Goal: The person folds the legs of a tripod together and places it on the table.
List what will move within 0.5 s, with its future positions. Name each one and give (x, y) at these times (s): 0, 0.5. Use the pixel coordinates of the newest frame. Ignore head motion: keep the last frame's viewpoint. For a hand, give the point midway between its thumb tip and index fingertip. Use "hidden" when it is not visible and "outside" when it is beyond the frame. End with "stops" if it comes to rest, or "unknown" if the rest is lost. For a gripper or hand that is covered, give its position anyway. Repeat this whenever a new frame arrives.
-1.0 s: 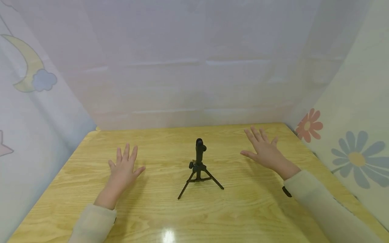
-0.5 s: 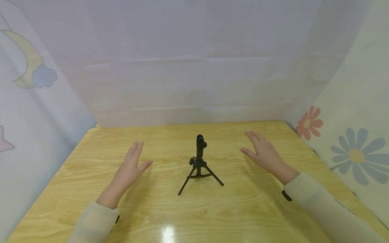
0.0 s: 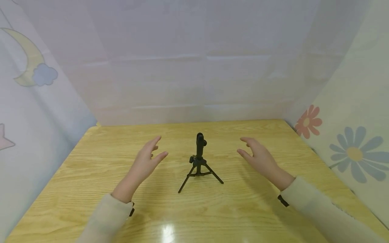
left hand: (167, 145) (186, 141)
right hand: (244, 145) (236, 153)

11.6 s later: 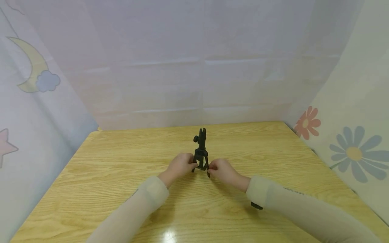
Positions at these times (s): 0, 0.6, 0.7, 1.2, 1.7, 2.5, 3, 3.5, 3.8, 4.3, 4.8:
left hand: (200, 167) (198, 165) (197, 164) (200, 153) (203, 156) (203, 158) (203, 158) (202, 159) (202, 162) stops
right hand: (213, 173) (215, 168) (215, 168) (215, 165) (214, 163) (212, 163) (210, 162) (210, 163) (212, 163) (212, 171) (212, 171)

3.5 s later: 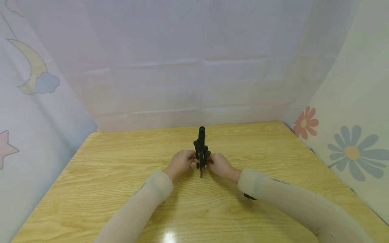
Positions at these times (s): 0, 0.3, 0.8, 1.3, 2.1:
right hand: (210, 163) (212, 163) (212, 171) (212, 171) (214, 168)

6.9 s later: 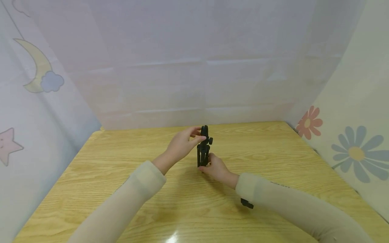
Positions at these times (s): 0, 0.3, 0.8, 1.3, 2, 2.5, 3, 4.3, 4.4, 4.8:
black mini tripod: (204, 147) (204, 147) (204, 148) (205, 149) (203, 151) (202, 153) (201, 155) (199, 159) stops
left hand: (208, 133) (211, 131) (212, 131) (206, 134) (192, 139) (188, 144) (185, 151) (183, 163) stops
right hand: (206, 164) (206, 164) (207, 165) (213, 165) (220, 164) stops

